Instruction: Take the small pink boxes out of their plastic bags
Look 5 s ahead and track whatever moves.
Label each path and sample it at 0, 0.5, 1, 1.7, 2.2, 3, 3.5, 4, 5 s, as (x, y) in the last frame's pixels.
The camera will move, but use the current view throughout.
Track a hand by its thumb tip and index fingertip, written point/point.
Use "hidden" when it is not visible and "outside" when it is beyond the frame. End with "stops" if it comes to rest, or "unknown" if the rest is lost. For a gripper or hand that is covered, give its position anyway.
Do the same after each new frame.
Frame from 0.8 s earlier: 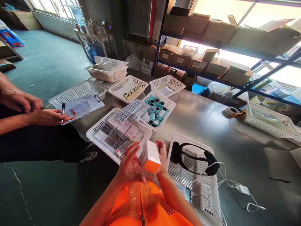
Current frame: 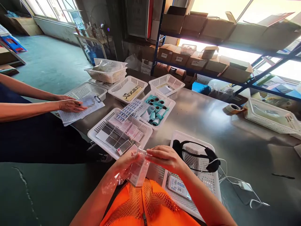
small pink box: (139, 168) (143, 167) (148, 179) (146, 169) (139, 135) hidden hidden hidden hidden
small pink box: hidden hidden hidden hidden hidden (142, 148) (143, 157) (138, 164) (143, 159)
bunch of crumpled clear plastic bags: (114, 181) (120, 193) (127, 211) (117, 217) (106, 193) (123, 179) (121, 184) (123, 183) (127, 181)
left hand: (141, 156)/(150, 158) (149, 170)/(148, 158) (150, 191)/(149, 180) (133, 197)/(135, 185) (108, 174)/(105, 179) (134, 154)/(138, 147) (138, 165)/(138, 152) unknown
right hand: (153, 161)/(144, 159) (170, 142)/(169, 139) (154, 174)/(153, 175) (157, 166)/(154, 160) (140, 138)/(141, 136) (153, 148)/(148, 145) (156, 155)/(153, 148) (167, 162)/(165, 163) (157, 160)/(154, 155)

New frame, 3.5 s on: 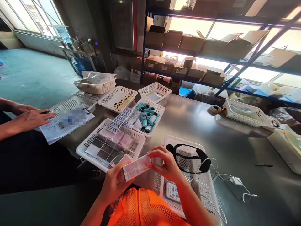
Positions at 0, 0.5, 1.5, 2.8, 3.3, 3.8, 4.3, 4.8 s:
small pink box: (136, 168) (131, 176) (137, 169) (109, 157) stops
small pink box: hidden hidden hidden hidden hidden (131, 161) (130, 165) (131, 173)
bunch of crumpled clear plastic bags: (115, 202) (117, 201) (121, 198) (90, 222) (96, 212) (114, 200) (118, 192) (120, 196)
right hand: (149, 163)/(146, 156) (159, 169)/(159, 170) (152, 168)/(148, 163) unknown

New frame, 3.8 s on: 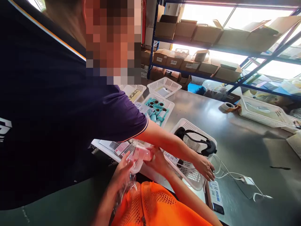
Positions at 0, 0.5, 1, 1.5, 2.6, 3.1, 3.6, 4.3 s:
small pink box: (142, 154) (143, 157) (142, 165) (152, 159) (144, 170) (128, 157) (136, 156) (136, 156)
bunch of crumpled clear plastic bags: (127, 187) (131, 181) (133, 184) (141, 178) (137, 189) hidden hidden (115, 218)
left hand: (133, 160)/(134, 154) (139, 160)/(133, 149) (134, 157)/(136, 158) (142, 153)/(137, 157) (129, 160)/(129, 161) unknown
right hand: (142, 156)/(144, 149) (152, 164)/(150, 167) unknown

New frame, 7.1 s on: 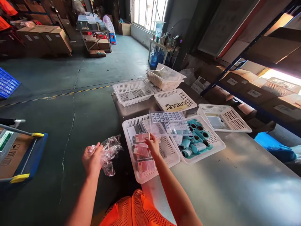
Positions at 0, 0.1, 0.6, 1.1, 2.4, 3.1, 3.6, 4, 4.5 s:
small pink box: hidden hidden (152, 140) (151, 161) (129, 155) (143, 158) (146, 165) (142, 167) (145, 166)
bunch of crumpled clear plastic bags: (108, 154) (107, 157) (102, 176) (133, 188) (118, 186) (124, 190) (129, 194) (129, 192) (126, 192)
left hand: (103, 144)/(96, 149) (101, 148)/(92, 152) (105, 158)/(103, 152) (148, 167)/(146, 153) (125, 156)/(123, 151) unknown
right hand: (145, 137)/(146, 134) (144, 138)/(145, 136) (157, 141)/(153, 135) (155, 168)/(156, 156) (177, 177)/(169, 179) (164, 164)/(161, 163) (150, 184)/(162, 161) (158, 171)/(157, 173) (158, 174)/(157, 169)

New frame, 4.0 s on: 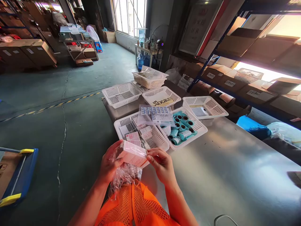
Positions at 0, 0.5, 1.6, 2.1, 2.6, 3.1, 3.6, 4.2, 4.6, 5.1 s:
small pink box: (133, 154) (136, 153) (111, 184) (130, 152) (134, 156) (133, 152) (137, 154) (144, 150) (147, 131) (145, 131)
bunch of crumpled clear plastic bags: (123, 176) (121, 177) (117, 200) (109, 184) (111, 180) (111, 176) (122, 175) (114, 164) (99, 170) (113, 185)
left hand: (124, 157)/(121, 141) (128, 161)/(124, 144) (117, 151)/(129, 154) (120, 160)/(124, 150) (126, 157)/(127, 153) (125, 150)/(124, 150) (129, 146)/(131, 145) (111, 147)/(106, 155) (91, 159)/(91, 158) (122, 154)/(129, 159)
right hand: (147, 155)/(147, 157) (147, 156)/(145, 152) (140, 170)/(136, 152) (139, 158)/(140, 154) (141, 165)/(146, 166) (149, 161)/(146, 164) (152, 163)/(153, 162) (150, 147)/(149, 148) (144, 134)/(144, 133) (151, 139)/(152, 132)

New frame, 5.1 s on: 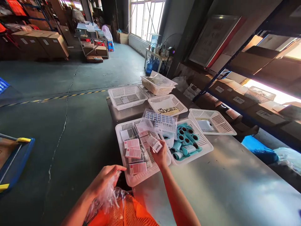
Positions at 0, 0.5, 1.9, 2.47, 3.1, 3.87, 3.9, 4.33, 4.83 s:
small pink box: (155, 144) (138, 169) (140, 166) (145, 167) (136, 164) (132, 157) (131, 157) (140, 157) (142, 140)
bunch of crumpled clear plastic bags: (106, 198) (119, 202) (107, 199) (125, 189) (118, 185) (118, 178) (118, 178) (123, 174) (95, 170)
left hand: (120, 164)/(126, 169) (142, 176)/(144, 171) (128, 171)/(129, 158) (135, 159)/(135, 161) (124, 155)/(117, 161) (119, 152)/(114, 156) (119, 152)/(114, 156) (123, 154)/(117, 159) (83, 156)/(81, 161)
right hand: (151, 148)/(154, 140) (155, 181)/(153, 165) (150, 169)/(150, 174) (154, 170)/(159, 166) (151, 161)/(147, 154) (147, 162)/(144, 160) (148, 161)/(145, 160) (156, 151)/(145, 150) (144, 137)/(145, 135)

